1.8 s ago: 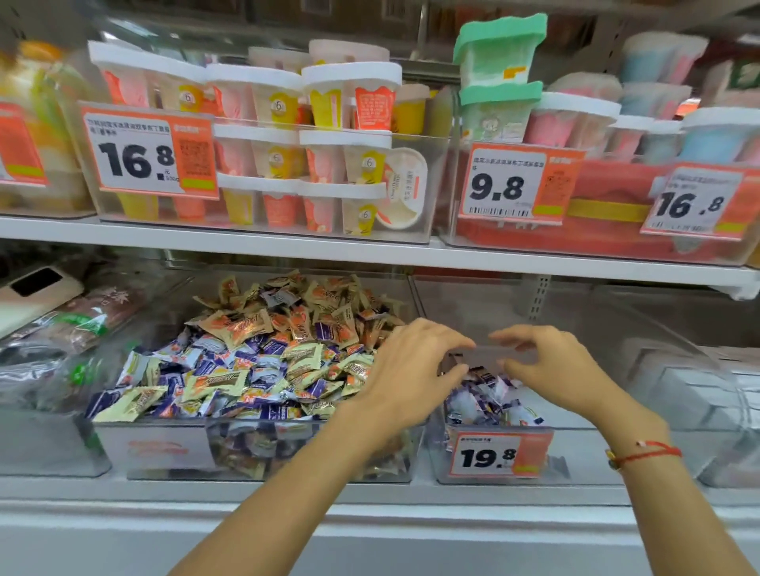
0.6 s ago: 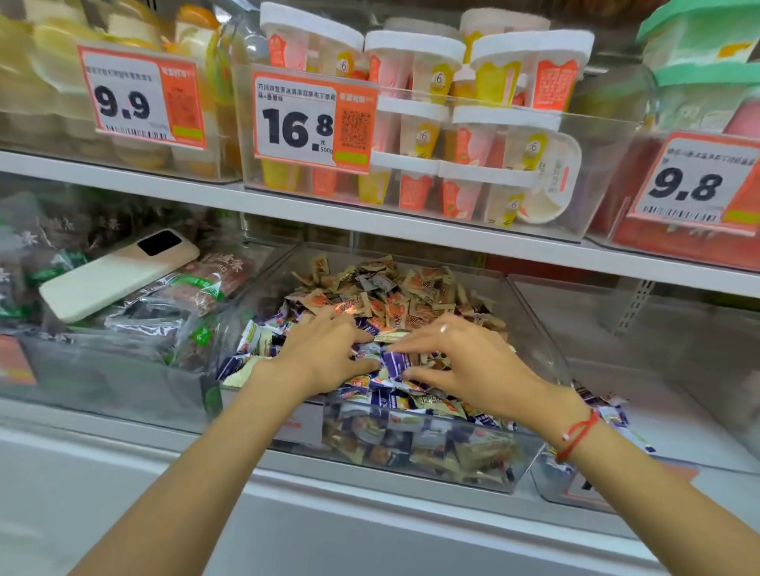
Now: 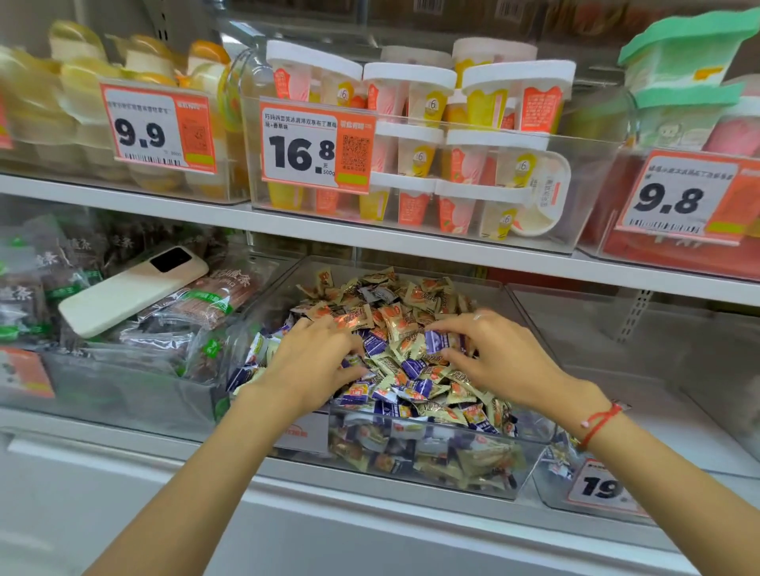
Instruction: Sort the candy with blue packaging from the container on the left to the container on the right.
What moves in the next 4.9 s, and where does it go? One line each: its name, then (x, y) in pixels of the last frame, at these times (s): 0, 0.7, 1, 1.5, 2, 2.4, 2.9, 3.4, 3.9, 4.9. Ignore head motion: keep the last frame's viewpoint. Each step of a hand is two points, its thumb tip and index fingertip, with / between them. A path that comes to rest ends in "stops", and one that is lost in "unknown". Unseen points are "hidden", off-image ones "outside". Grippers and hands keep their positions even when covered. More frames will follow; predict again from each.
blue-wrapped candy: (439, 342) (450, 344) (648, 341) hidden hidden hidden hidden hidden hidden hidden
blue-wrapped candy: hidden (359, 320) (514, 350) hidden hidden hidden hidden hidden hidden hidden
gold-wrapped candy: hidden hidden (320, 370) (320, 370) (323, 368) (318, 334) (312, 341) (312, 341) (312, 341) hidden
blue-wrapped candy: hidden hidden hidden hidden hidden (361, 356) (452, 350) (635, 360) hidden hidden
blue-wrapped candy: hidden hidden hidden hidden hidden hidden (340, 370) (562, 363) hidden hidden
left hand: (375, 362)/(365, 343) (373, 317)/(354, 348) (520, 355)/(521, 337) (596, 375)/(604, 350) (326, 370)/(338, 347) (325, 330)/(326, 312) (350, 377)/(343, 364) (563, 363)/(566, 340) (582, 349)/(596, 323) (330, 340)/(334, 333)
right hand: (436, 343)/(420, 314) (441, 357)/(427, 336) (626, 351)/(616, 334) (611, 381)/(596, 347) (370, 395)/(354, 348) (355, 372)/(360, 342) (436, 365)/(442, 326) (625, 381)/(621, 352) (623, 380)/(605, 360) (380, 367)/(369, 362)

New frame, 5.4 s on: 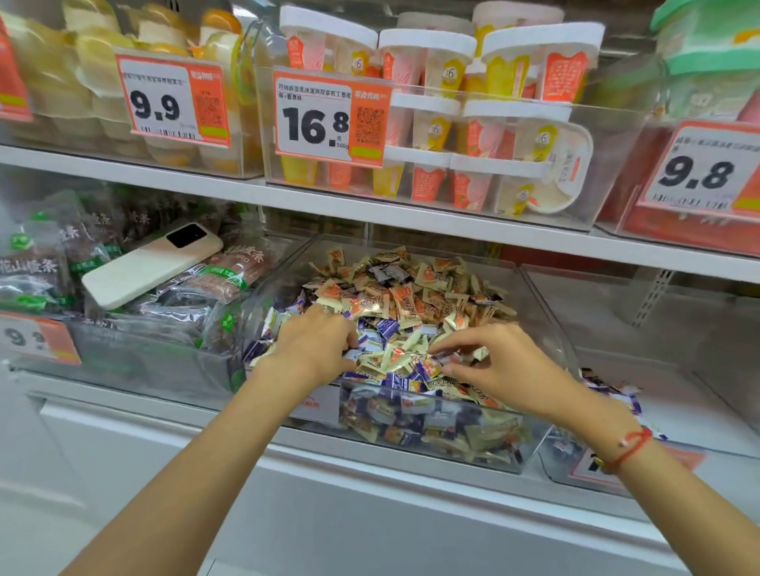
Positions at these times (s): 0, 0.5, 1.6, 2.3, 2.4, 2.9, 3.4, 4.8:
blue-wrapped candy: hidden hidden hidden hidden hidden (348, 333) (329, 320) hidden
left hand: (361, 359)/(358, 339) (356, 349)/(359, 338) (627, 347)/(632, 323) (340, 339)/(347, 334) (339, 329)/(349, 320) (362, 336)/(355, 312) (337, 320)/(345, 302) (573, 347)/(579, 332)
right hand: (436, 365)/(423, 350) (387, 376)/(382, 359) (639, 374)/(626, 335) (403, 328)/(368, 304) (396, 330)/(367, 308) (404, 300)/(396, 275) (385, 287)/(372, 269) (635, 357)/(619, 347)

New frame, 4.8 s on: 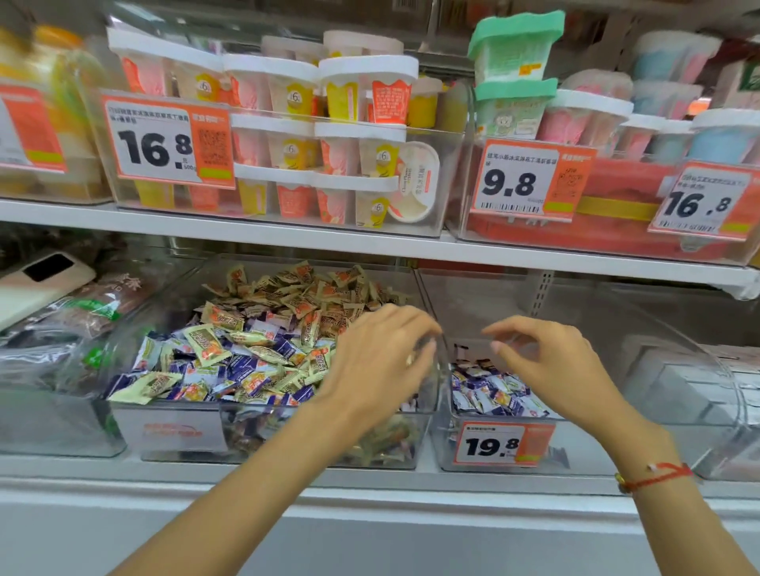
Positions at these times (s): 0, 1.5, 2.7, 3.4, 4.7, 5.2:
left hand: (435, 343)/(443, 328) (291, 346)/(296, 328) (263, 385)/(274, 371) (280, 339)/(274, 343) (366, 356)/(373, 347) (296, 342)/(300, 348)
right hand: (494, 345)/(481, 337) (370, 341)/(366, 323) (359, 349)/(342, 334) (319, 363)/(318, 340) (480, 337)/(466, 327) (376, 321)/(364, 308)

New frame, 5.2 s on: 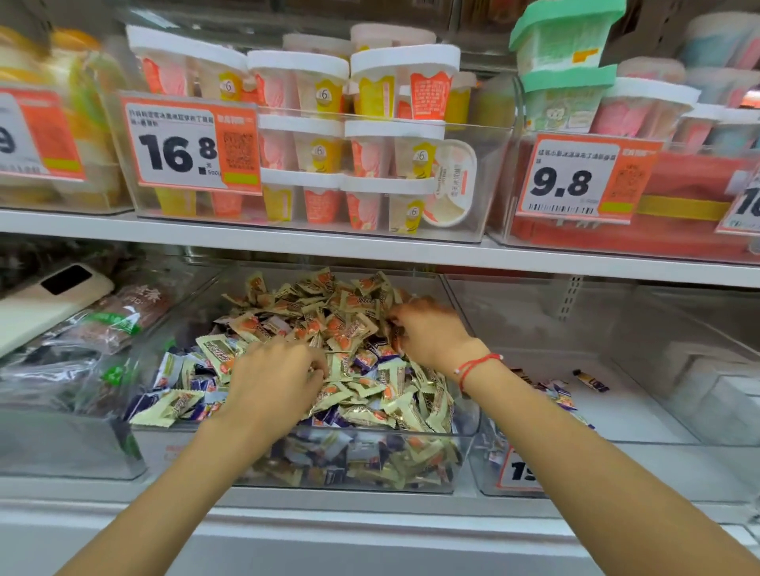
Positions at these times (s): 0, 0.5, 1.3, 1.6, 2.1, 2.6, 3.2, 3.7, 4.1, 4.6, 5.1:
blue-wrapped candy: hidden hidden (368, 357) (371, 345) (467, 302) hidden hidden hidden hidden hidden hidden
left hand: (322, 356)/(327, 361) (329, 336)/(345, 330) (375, 358)/(371, 332) (376, 347)/(380, 326) (425, 330)/(418, 300) (406, 373)/(385, 356) (373, 371)/(380, 360) (346, 371)/(377, 357) (350, 369)/(350, 354) (412, 342)/(401, 337) (510, 345)/(505, 332)
right hand: (404, 331)/(390, 317) (402, 334)/(360, 335) (462, 316)/(435, 305) (536, 379)/(503, 347) (475, 311)/(466, 292) (442, 334)/(423, 322) (376, 363)/(366, 356) (381, 376)/(366, 383) (373, 401)/(357, 381) (471, 336)/(479, 326) (546, 375)/(518, 344)

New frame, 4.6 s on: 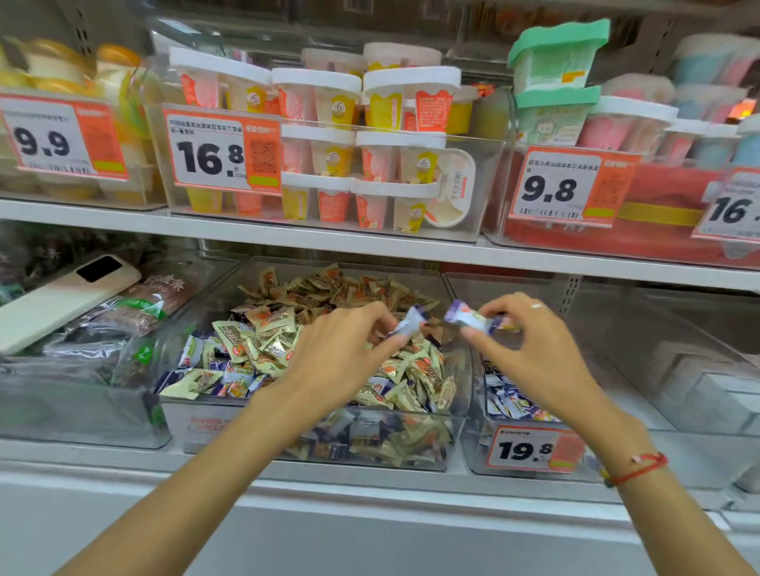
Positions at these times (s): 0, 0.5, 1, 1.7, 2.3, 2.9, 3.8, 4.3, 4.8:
blue-wrapped candy: hidden hidden hidden hidden (345, 394) (428, 332) hidden hidden hidden
blue-wrapped candy: hidden hidden hidden hidden (366, 365) (546, 361) hidden hidden hidden
blue-wrapped candy: hidden hidden hidden hidden hidden hidden hidden (325, 344) (325, 370)
blue-wrapped candy: hidden hidden hidden hidden hidden hidden hidden (382, 345) (385, 382)
left hand: (412, 331)/(402, 327) (501, 336)/(498, 325) (353, 387)/(347, 370) (347, 363)/(357, 356) (341, 395)/(344, 380) (435, 337)/(432, 327) (346, 399)/(349, 409) (317, 315)/(320, 316) (319, 342)/(323, 343)
right hand: (466, 327)/(474, 318) (536, 366)/(511, 338) (385, 390)/(364, 376) (382, 340)/(366, 336) (362, 373)/(360, 356) (541, 374)/(524, 352) (411, 414)/(383, 381) (367, 323)/(363, 322) (374, 403)/(369, 378)

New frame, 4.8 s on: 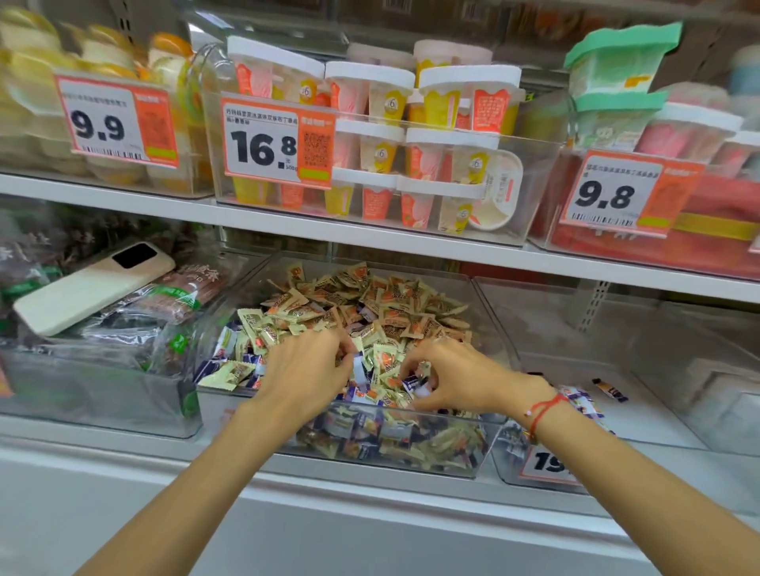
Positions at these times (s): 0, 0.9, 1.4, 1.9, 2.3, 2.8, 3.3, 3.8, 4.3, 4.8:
blue-wrapped candy: (357, 368) (570, 350) hidden hidden hidden hidden hidden hidden hidden hidden
blue-wrapped candy: (417, 384) (596, 372) hidden hidden hidden hidden hidden hidden hidden hidden
blue-wrapped candy: hidden hidden hidden (371, 384) (358, 348) (381, 337) (542, 318) hidden hidden hidden
blue-wrapped candy: hidden hidden hidden hidden hidden (440, 335) (556, 318) hidden hidden hidden
blue-wrapped candy: hidden hidden hidden hidden hidden hidden hidden hidden (414, 391) (543, 338)
left hand: (353, 340)/(355, 340) (567, 328)/(571, 325) (365, 390)/(372, 374) (371, 384)/(373, 365) (361, 345)/(361, 331) (383, 336)/(378, 328) (424, 396)/(421, 383) (381, 353)/(382, 354) (375, 381)/(364, 359) (375, 367)/(373, 348)
right hand: (406, 404)/(400, 379) (591, 347)/(580, 331) (448, 365)/(438, 348) (396, 358)/(384, 359) (430, 409)/(416, 387) (429, 338)/(430, 324) (533, 321)/(538, 309) (462, 344)/(452, 334) (412, 392)/(404, 385) (532, 344)/(525, 330)

